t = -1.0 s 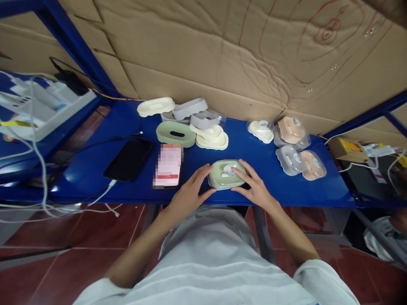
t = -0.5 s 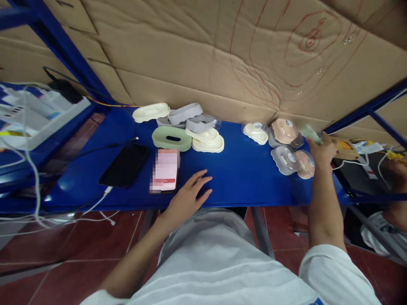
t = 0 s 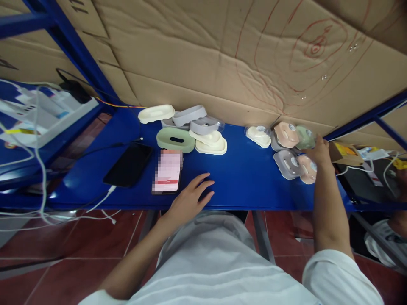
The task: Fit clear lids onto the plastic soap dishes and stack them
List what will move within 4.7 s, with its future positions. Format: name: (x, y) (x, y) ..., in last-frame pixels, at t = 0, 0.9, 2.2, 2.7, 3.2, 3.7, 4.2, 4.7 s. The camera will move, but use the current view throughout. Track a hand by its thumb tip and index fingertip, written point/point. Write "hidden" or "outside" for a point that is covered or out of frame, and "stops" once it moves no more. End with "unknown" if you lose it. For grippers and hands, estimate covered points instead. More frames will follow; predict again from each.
cream soap tray: (212, 147) (218, 163) (213, 178) (217, 185) hidden hidden hidden hidden
grey slotted soap dish: (205, 126) (205, 126) (225, 170) (218, 175) (216, 176) (217, 178) stops
cream soap tray: (207, 136) (207, 136) (207, 136) (207, 136) (207, 136) (207, 136) (227, 152) (236, 150)
green slotted soap dish: (176, 140) (176, 140) (176, 140) (176, 140) (176, 140) (184, 144) (197, 143) (197, 143)
left hand: (211, 192)/(214, 183) (213, 176)/(216, 172) (211, 191)/(213, 178) (212, 190)/(211, 180) (212, 191)/(212, 186) stops
right hand: (306, 139)/(317, 134) (219, 154)/(214, 142) (220, 181)/(216, 172) (230, 191)/(224, 175) (231, 190)/(219, 181) (191, 160)/(189, 149) (235, 157)/(230, 149) (215, 140)/(211, 123)

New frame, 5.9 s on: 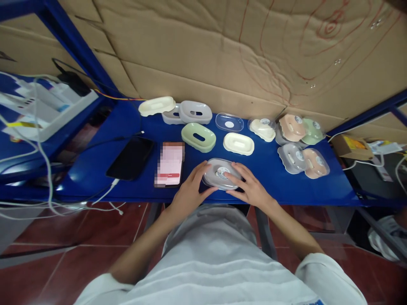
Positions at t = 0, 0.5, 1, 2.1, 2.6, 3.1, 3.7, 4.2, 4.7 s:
grey slotted soap dish: (222, 175) (328, 156) (321, 158) (324, 157) stops
cream soap tray: (238, 143) (238, 143) (238, 143) (222, 172) hidden hidden hidden hidden hidden
green slotted soap dish: (198, 137) (198, 137) (198, 137) (212, 141) (224, 170) (223, 170) stops
clear lid with sticker: (223, 172) (329, 152) (322, 154) (326, 154) stops
clear lid with sticker: (230, 122) (230, 122) (230, 122) (230, 122) (230, 122) (230, 122) (230, 127) (243, 146) (221, 168)
left hand: (215, 187)/(212, 165) (213, 184)/(213, 168) (213, 184)/(215, 175) (213, 184)/(216, 178) (214, 185)/(221, 173) (213, 183)/(218, 176) (213, 183)/(213, 178) (213, 183)/(214, 178) (214, 183)/(208, 161)
right hand: (229, 191)/(225, 174) (317, 161)/(337, 152) (316, 159)/(338, 149) (224, 154)/(218, 148) (235, 188)/(226, 180) (232, 188)/(227, 182) (236, 130)/(234, 131) (242, 153)/(246, 139) (225, 185)/(219, 168)

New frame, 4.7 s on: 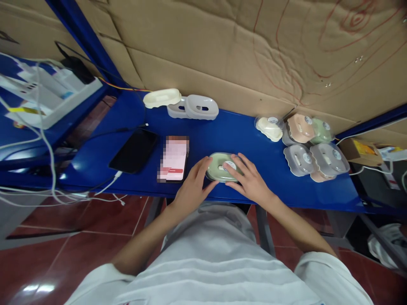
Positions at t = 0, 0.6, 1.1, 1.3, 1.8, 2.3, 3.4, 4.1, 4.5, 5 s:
green slotted soap dish: (224, 169) (310, 151) (309, 153) (310, 156) stops
clear lid with sticker: (225, 166) (311, 148) (311, 150) (312, 154) stops
cream soap tray: (270, 129) (270, 129) (270, 129) (270, 129) (248, 139) (227, 152) (225, 157) hidden hidden hidden
grey slotted soap dish: (202, 107) (202, 107) (202, 107) (202, 107) (202, 107) (204, 108) (228, 146) (223, 144) stops
clear lid with sticker: (270, 122) (270, 122) (270, 122) (270, 122) (270, 122) (270, 122) (270, 122) (247, 126) (223, 142) (224, 141)
left hand: (218, 181)/(213, 158) (217, 182)/(217, 163) (216, 182)/(219, 171) (217, 182)/(219, 172) (215, 176)/(220, 166) (197, 116)/(201, 113) (213, 153)/(218, 152) (213, 154)/(217, 146) (216, 153)/(221, 135) (215, 150)/(222, 137)
right hand: (228, 183)/(223, 166) (292, 160)/(310, 146) (296, 153)/(316, 142) (272, 141)/(276, 134) (251, 149)/(250, 149) (231, 168)/(229, 163) (230, 163)/(227, 157) (246, 137)/(252, 127) (230, 156)/(228, 139) (228, 159)/(225, 144)

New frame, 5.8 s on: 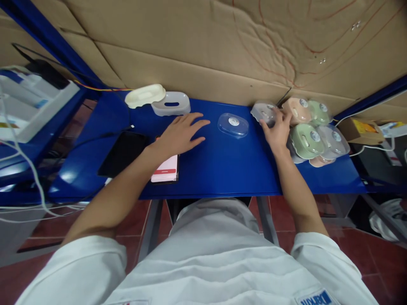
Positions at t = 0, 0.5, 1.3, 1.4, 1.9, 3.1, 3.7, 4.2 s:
clear lid with sticker: (233, 125) (228, 124) (244, 121) (243, 122) (247, 118) (244, 121) (213, 137) (211, 137)
grey slotted soap dish: (171, 104) (189, 113) (212, 122) (212, 122) (227, 119) (209, 134) (212, 141) (211, 141)
cream soap tray: (145, 95) (145, 95) (177, 112) (173, 112) (198, 125) hidden hidden hidden
left hand: (202, 136)/(209, 121) (192, 129)/(199, 120) (183, 126)/(188, 114) (177, 124)/(181, 117) (194, 136)/(200, 133) (203, 146)/(203, 139) (208, 150)/(212, 128) (207, 151)/(211, 131)
right hand: (261, 118)/(272, 107) (232, 139)/(231, 124) (241, 132)/(244, 122) (239, 133)/(239, 120) (234, 134)/(231, 127) (242, 130)/(243, 120) (223, 148)/(211, 140) (222, 150)/(210, 139)

